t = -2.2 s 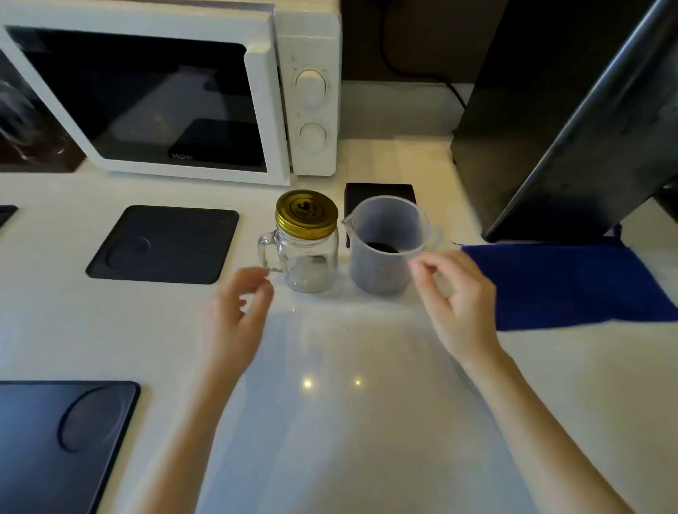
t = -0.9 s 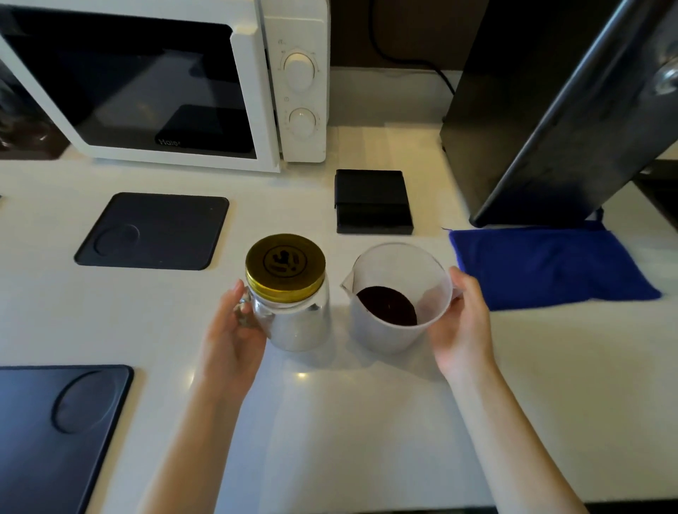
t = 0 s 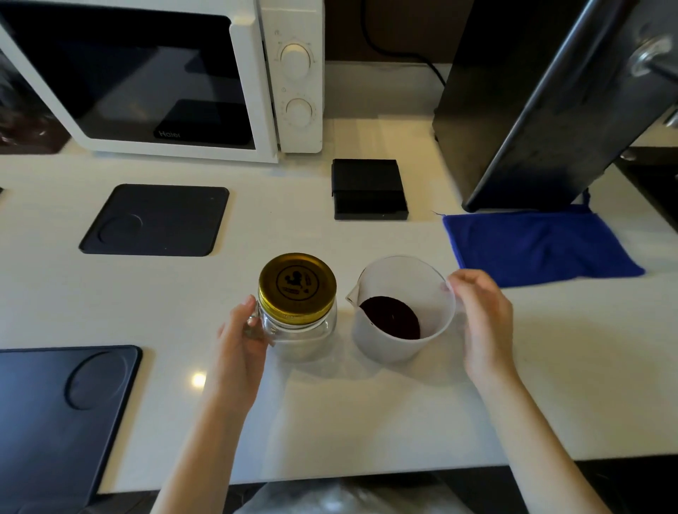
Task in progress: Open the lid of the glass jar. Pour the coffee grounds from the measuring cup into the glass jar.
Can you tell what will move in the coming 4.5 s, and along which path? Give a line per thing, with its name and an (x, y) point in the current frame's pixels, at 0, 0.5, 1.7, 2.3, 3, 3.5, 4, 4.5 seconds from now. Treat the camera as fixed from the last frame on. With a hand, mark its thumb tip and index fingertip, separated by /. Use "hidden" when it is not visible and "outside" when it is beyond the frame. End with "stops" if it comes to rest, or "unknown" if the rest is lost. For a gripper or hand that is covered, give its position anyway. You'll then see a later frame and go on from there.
glass jar with handle: (299, 320) (297, 321) (301, 314) (299, 314) (300, 314) (303, 310) (324, 302) (350, 292)
gold metal jar lid: (298, 286) (296, 285) (361, 255) stops
translucent plastic measuring cup: (400, 308) (392, 315) (392, 315) (400, 303) (416, 298) (406, 315) (438, 242) (413, 214)
left hand: (260, 296)/(277, 302) (302, 347)/(263, 289) (308, 341)/(270, 301) (288, 331)/(270, 301) (259, 307)/(264, 326) (260, 305)/(268, 336) (294, 281)/(284, 316) (337, 256)/(311, 291)
right hand: (450, 281)/(448, 288) (283, 319)/(289, 235) (360, 275)/(360, 227) (452, 277)/(432, 288) (452, 252)/(480, 289) (432, 270)/(465, 295) (484, 189)/(490, 211) (403, 155)/(407, 167)

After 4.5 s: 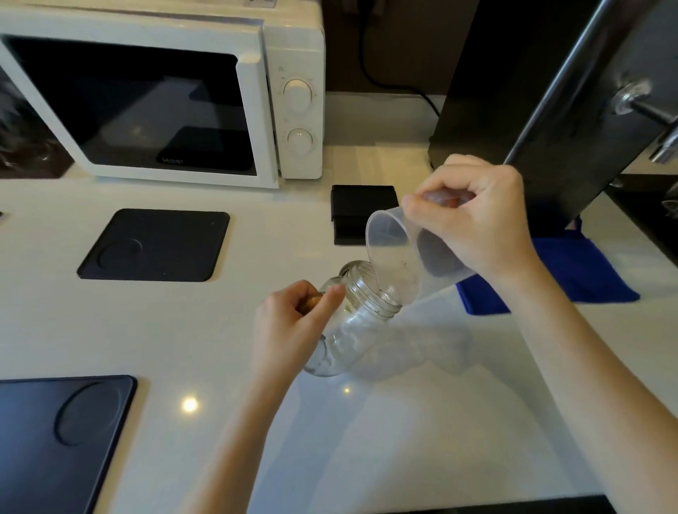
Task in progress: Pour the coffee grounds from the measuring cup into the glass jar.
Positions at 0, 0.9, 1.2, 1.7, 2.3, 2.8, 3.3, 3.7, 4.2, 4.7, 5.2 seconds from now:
glass jar with handle: (352, 320) (353, 315) (355, 313) stops
translucent plastic measuring cup: (418, 252) (401, 241) (400, 237) (399, 236) (399, 238) (396, 237) (396, 237) (392, 237) (390, 238) stops
right hand: (405, 189)/(409, 201) (378, 194)/(396, 204) (378, 190)/(397, 201) (374, 190)/(395, 202) (371, 193)/(393, 205) (366, 192)/(387, 204) (367, 191)/(388, 204) (360, 191)/(384, 203) (353, 196)/(378, 207) (352, 195)/(376, 206) (349, 197)/(372, 209)

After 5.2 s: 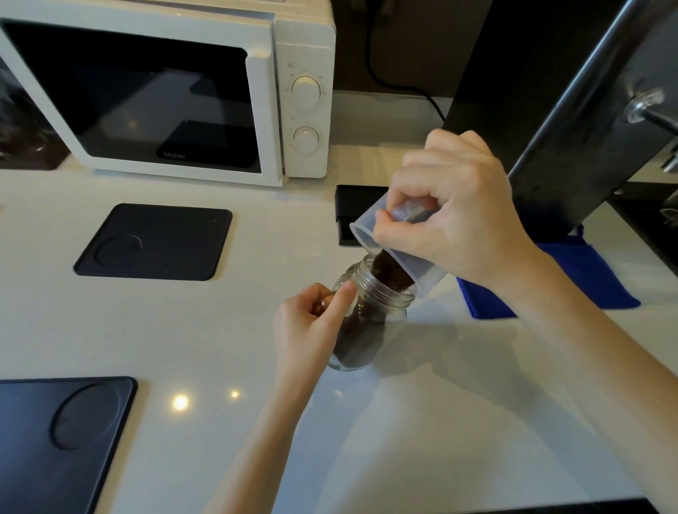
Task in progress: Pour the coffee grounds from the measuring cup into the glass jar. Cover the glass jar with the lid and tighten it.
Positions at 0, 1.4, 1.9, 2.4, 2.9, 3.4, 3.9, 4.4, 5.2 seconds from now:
glass jar with handle: (369, 314) (366, 314) (337, 329) (322, 334) (321, 334) (321, 334) (321, 334) (324, 334) (324, 346)
gold metal jar lid: hidden hidden (370, 282) (370, 282) (370, 282) (377, 265) (389, 276) (339, 285) (317, 316)
translucent plastic measuring cup: (406, 242) (412, 238) (433, 302) (423, 336) (424, 342) stops
left hand: (351, 283)/(330, 323) (348, 284)/(324, 321) (301, 302)/(290, 345) (284, 315)/(273, 353) (258, 354)/(263, 330) (280, 367)/(257, 326) (313, 384)/(275, 314) (331, 381)/(284, 323) (328, 374)/(283, 323)
right hand: (369, 199)/(390, 212) (394, 191)/(414, 208) (465, 268)/(469, 265) (461, 315)/(466, 326) (405, 289)/(401, 252) (375, 284)/(371, 231) (396, 314)/(350, 238) (353, 320)/(305, 237) (292, 346)/(341, 296)

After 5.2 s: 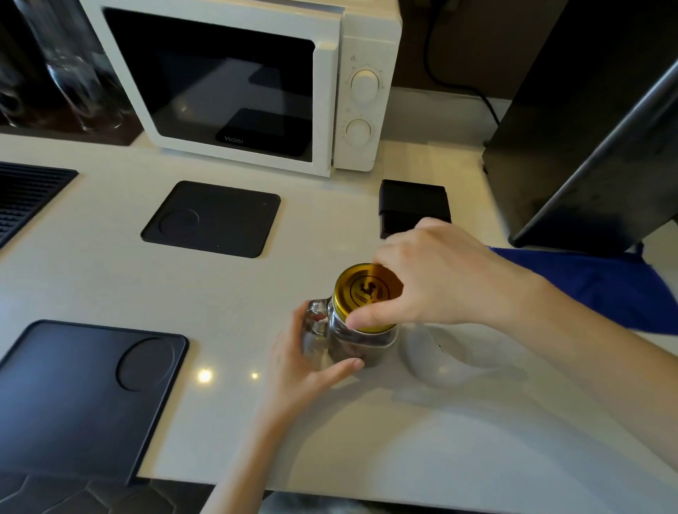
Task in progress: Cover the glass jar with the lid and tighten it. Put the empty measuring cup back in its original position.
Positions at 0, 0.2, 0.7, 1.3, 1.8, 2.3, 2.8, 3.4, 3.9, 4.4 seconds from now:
glass jar with handle: (361, 331) (360, 331) (360, 333) (359, 333) (360, 284) (365, 230) stops
gold metal jar lid: (369, 296) (369, 297) (370, 297) (370, 297) (371, 247) (372, 193) stops
translucent plastic measuring cup: (459, 344) (459, 344) (459, 344) (459, 344) (459, 344) (459, 344) (459, 344) (460, 333) (441, 242) (435, 239)
left hand: (364, 357)/(324, 305) (365, 357)/(323, 304) (365, 358)/(327, 305) (364, 360)/(327, 307) (368, 312)/(327, 272) (364, 251)/(329, 222) (348, 293)/(325, 261) (363, 321)/(346, 285) stops
right hand: (343, 320)/(387, 282) (373, 330)/(344, 251) (370, 330)/(363, 260) (355, 335)/(363, 266) (353, 276)/(362, 221) (360, 216)/(369, 172) (456, 222)/(449, 211) (517, 305)/(517, 325) (488, 225)/(483, 238) (487, 220)/(472, 232)

